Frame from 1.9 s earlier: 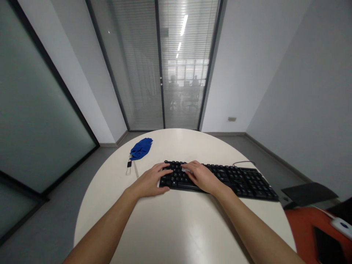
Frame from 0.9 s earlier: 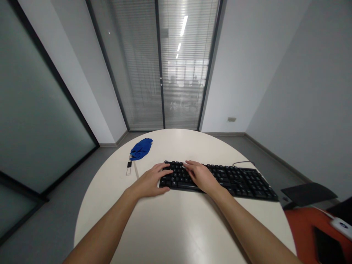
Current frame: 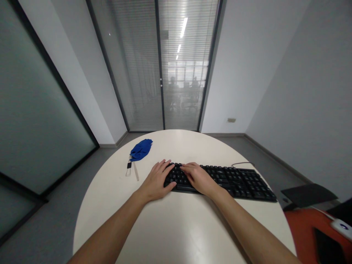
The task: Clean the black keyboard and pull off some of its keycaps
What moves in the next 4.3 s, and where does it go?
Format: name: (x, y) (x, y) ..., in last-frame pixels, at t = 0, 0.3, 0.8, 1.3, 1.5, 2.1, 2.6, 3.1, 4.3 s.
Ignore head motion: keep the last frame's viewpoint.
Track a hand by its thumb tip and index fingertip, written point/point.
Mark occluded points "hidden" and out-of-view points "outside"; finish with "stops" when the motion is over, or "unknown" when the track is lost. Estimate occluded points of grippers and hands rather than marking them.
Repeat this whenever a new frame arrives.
white cleaning wipe: (183, 166) (181, 170) (191, 169) (185, 165) (185, 169) (192, 164) (181, 166) (170, 164) (172, 171)
right hand: (186, 172)/(178, 169) (185, 174)/(177, 171) (195, 170)/(189, 170) (191, 168)/(183, 166) (191, 170)/(183, 169) (195, 165)/(191, 163) (184, 168)/(179, 165) (178, 171)/(168, 166) (182, 175)/(171, 174)

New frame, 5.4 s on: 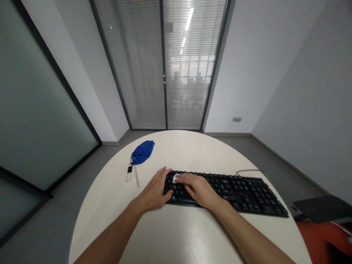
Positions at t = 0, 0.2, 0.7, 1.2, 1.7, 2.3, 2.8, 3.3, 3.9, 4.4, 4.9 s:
black keyboard: (222, 191) (222, 192) (221, 193) (209, 186) stops
white cleaning wipe: (176, 178) (176, 179) (179, 190) (170, 184) (172, 186) (171, 186) (171, 185) (173, 183) (172, 184) (180, 172) (170, 191)
flat wooden stick: (137, 177) (137, 177) (137, 177) (137, 177) (137, 177) (137, 177) (137, 177) (133, 171) (126, 182) stops
left hand: (169, 190)/(172, 170) (171, 193)/(173, 171) (173, 202)/(173, 169) (169, 193)/(168, 166) (159, 171)/(160, 159) (156, 169)/(159, 163) (157, 169)/(158, 164) (152, 169)/(149, 164) (166, 177)/(166, 166) (169, 180)/(168, 168) (165, 179)/(168, 168)
right hand: (186, 184)/(173, 181) (186, 185)/(174, 182) (189, 199)/(176, 196) (180, 195)/(168, 188) (181, 196)/(169, 192) (180, 188)/(170, 190) (180, 192)/(169, 191) (183, 190)/(172, 190) (182, 189)/(170, 187) (189, 179)/(178, 174) (180, 198)/(166, 196)

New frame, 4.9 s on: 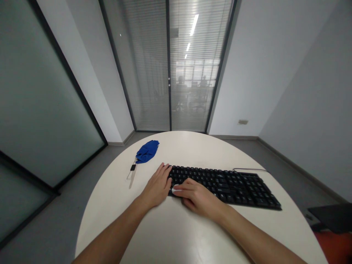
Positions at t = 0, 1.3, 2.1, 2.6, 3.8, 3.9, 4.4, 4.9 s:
black keyboard: (216, 186) (214, 186) (213, 186) (209, 186) stops
white cleaning wipe: (175, 190) (191, 173) (194, 169) (188, 170) (181, 173) (182, 173) (185, 173) (191, 172)
left hand: (170, 178)/(172, 168) (169, 179)/(171, 167) (176, 184)/(179, 171) (173, 179)/(176, 169) stops
right hand: (185, 197)/(171, 195) (201, 176)/(188, 174) (202, 177)/(190, 168) (198, 182)/(184, 171) (190, 177)/(177, 173) (192, 177)/(178, 173) (195, 176)/(182, 172) (201, 175)/(188, 171)

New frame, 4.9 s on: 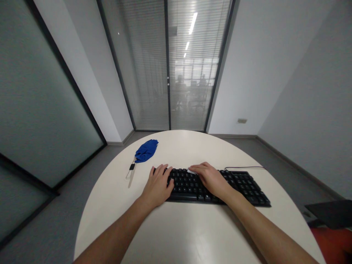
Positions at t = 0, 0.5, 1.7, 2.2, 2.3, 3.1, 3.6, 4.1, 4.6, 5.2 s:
white cleaning wipe: (190, 171) (191, 172) (192, 180) (192, 183) (192, 183) (194, 189) (177, 193) (187, 180) (180, 190) (183, 178)
right hand: (200, 174)/(187, 169) (198, 175)/(188, 171) (195, 182)/(189, 179) (197, 184)/(189, 182) (197, 184)/(189, 183) (199, 190)/(191, 192) (182, 202)/(174, 203) (194, 182)/(185, 181) (187, 191)/(177, 192) (187, 182)/(180, 178)

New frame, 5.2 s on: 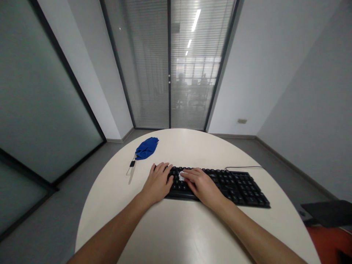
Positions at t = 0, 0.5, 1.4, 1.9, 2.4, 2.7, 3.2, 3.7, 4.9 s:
black keyboard: (207, 185) (206, 185) (206, 186) (205, 186) (198, 184) stops
white cleaning wipe: (182, 176) (176, 187) (199, 169) (198, 170) (194, 170) (193, 171) (180, 182) (181, 175) (188, 179)
left hand: (171, 176)/(173, 166) (170, 176)/(173, 167) (172, 176)/(173, 167) (187, 200)/(184, 170) (180, 198)/(178, 168) (179, 198)/(177, 168) (179, 199)/(177, 168) (177, 192)/(176, 167) (178, 195)/(177, 168)
right hand: (186, 180)/(179, 176) (181, 189)/(172, 189) (203, 171)/(197, 169) (202, 172)/(197, 169) (199, 173)/(191, 169) (199, 175)/(189, 171) (185, 191)/(177, 186) (187, 184)/(178, 181) (202, 184)/(186, 184)

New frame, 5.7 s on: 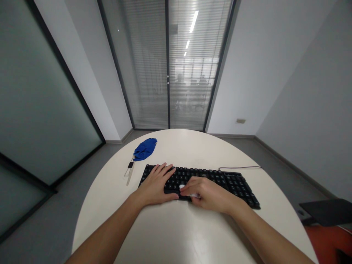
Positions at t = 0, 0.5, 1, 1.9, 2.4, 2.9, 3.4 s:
white cleaning wipe: (183, 188) (194, 173) (189, 198) (191, 192) (198, 167) (192, 169) (192, 171)
right hand: (195, 197)/(178, 199) (203, 176)/(193, 172) (199, 196)/(185, 198) (201, 195)/(187, 196) (205, 172)/(198, 166) (199, 175)/(189, 170) (200, 178)/(186, 175)

